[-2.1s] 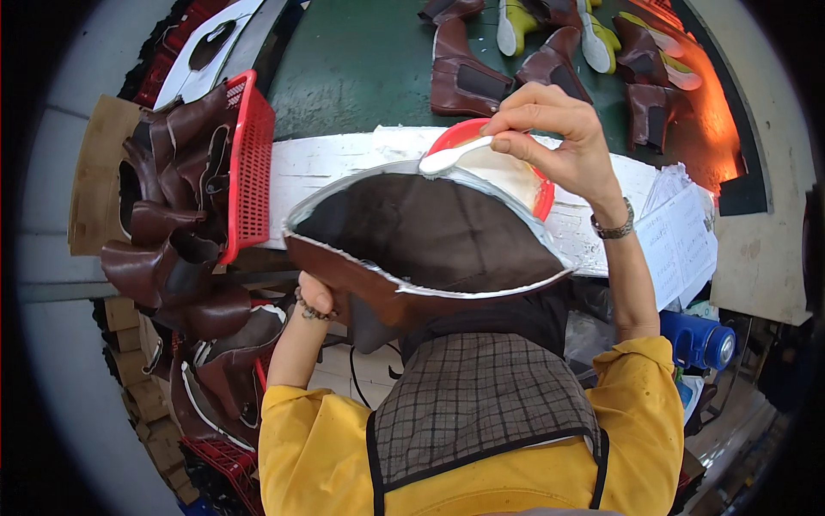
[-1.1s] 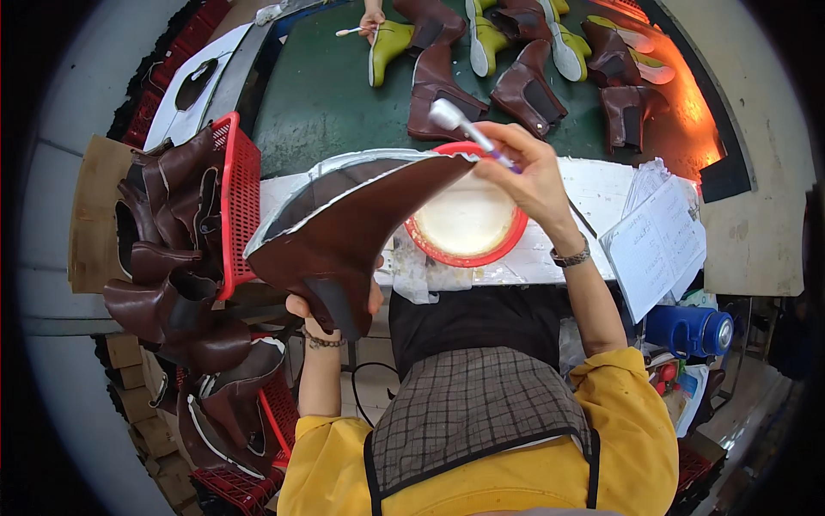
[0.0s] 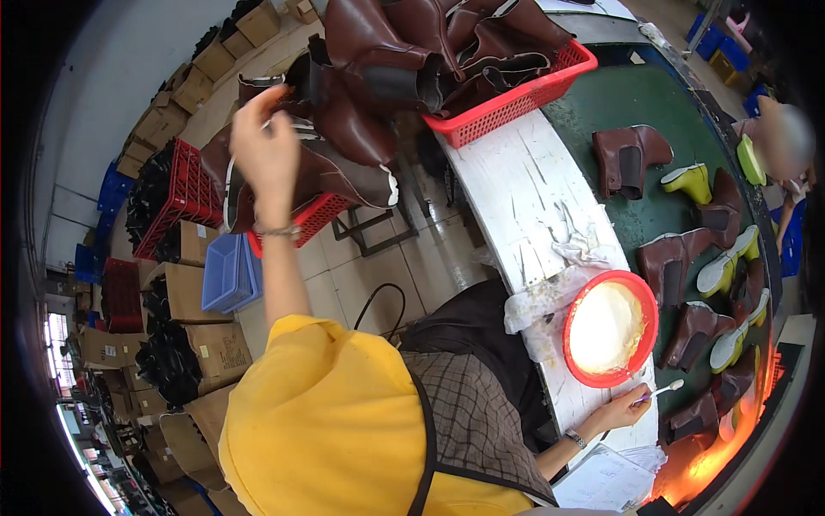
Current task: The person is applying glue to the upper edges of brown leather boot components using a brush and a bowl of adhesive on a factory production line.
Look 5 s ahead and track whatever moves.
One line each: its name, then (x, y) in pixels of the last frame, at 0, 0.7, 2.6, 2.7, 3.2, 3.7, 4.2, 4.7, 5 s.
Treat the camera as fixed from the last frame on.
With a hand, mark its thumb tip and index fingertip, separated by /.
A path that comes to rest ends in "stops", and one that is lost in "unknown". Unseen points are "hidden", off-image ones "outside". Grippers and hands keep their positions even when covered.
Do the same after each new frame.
white and purple toothbrush: (657, 392) (655, 392) (623, 371) (636, 375) (634, 334) (616, 349) (631, 357) (657, 340) (625, 358)
brown leather boot upper: (333, 177) (340, 179) (537, 222) (546, 218) (572, 278) (564, 218) (567, 213) (597, 246) (628, 251)
left hand: (275, 112)/(277, 91) (299, 187)/(305, 177) (577, 216)/(580, 201) (578, 213)/(584, 210) (601, 266)/(608, 258) (583, 223)/(593, 159) (515, 243)/(553, 178) (505, 297)/(534, 191) (560, 276)/(598, 209)
right hand: (647, 386)/(640, 387) (644, 387)/(639, 388) (621, 388)/(630, 383) (633, 393)/(638, 389) (632, 348)/(645, 340) (616, 357)/(620, 355) (628, 370)/(633, 368) (652, 351)/(664, 346) (620, 368)/(637, 364)

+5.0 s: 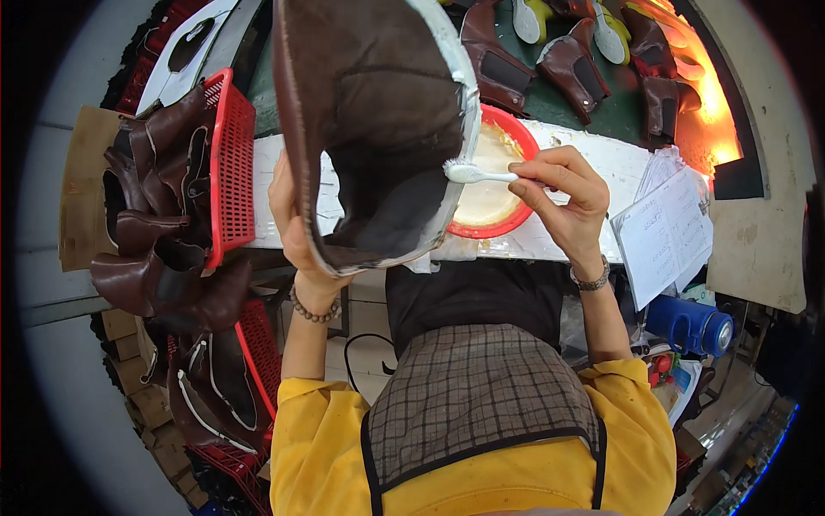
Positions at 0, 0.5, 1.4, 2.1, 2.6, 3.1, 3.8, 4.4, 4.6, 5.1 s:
white and purple toothbrush: (503, 178) (492, 182) (513, 153) (418, 162) (579, 117) (564, 145) (570, 136) (529, 135) (514, 149) (549, 167)
brown leather boot upper: (374, 135) (385, 118) (367, 226) (431, 272) (314, 149) outside outside stops
brown leather boot upper: (165, 138) (165, 138) (165, 138) (165, 138) (165, 138) (165, 138) (165, 138) (335, 167) (343, 168) (293, 157)
left hand: (373, 220)/(296, 173) (357, 180)/(362, 162) (313, 253)/(287, 214) (390, 242)/(388, 190) (283, 216)/(304, 150) outside (171, 120)/(171, 101) (309, 224)/(315, 217) (323, 215)/(327, 194) (278, 174)/(280, 121)
right hand: (512, 187)/(517, 167) (507, 191)/(507, 180) (525, 161)/(526, 146) (439, 155)/(436, 140) (581, 125)/(570, 124) (562, 164)/(560, 159) (569, 156)/(566, 150) (549, 137)/(546, 127) (530, 153)/(531, 151) (566, 176)/(567, 162)

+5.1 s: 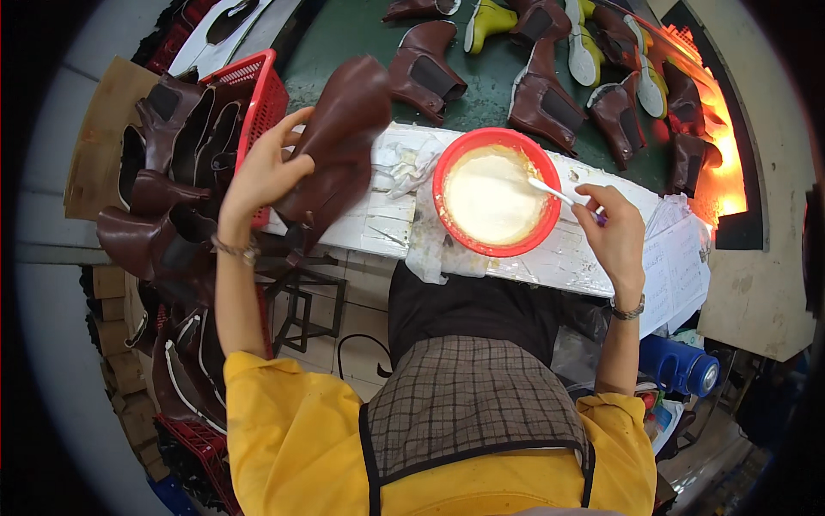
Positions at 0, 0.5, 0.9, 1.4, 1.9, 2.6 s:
white and purple toothbrush: (565, 197) (567, 203) (565, 205) (557, 188) (517, 193) (552, 199)
brown leather boot upper: (333, 148) (343, 170) (341, 167) (382, 221) (410, 212) (371, 170)
left hand: (306, 164)/(315, 113) (342, 124)/(325, 114) (357, 119)/(322, 109) (391, 195)/(400, 178) (400, 174)/(403, 149) (380, 242)/(335, 155)
right hand: (579, 208)/(582, 195) (581, 214)/(588, 199) (577, 214)/(584, 201) (567, 194)/(568, 185) (528, 201)/(535, 186) (564, 201)/(568, 193)

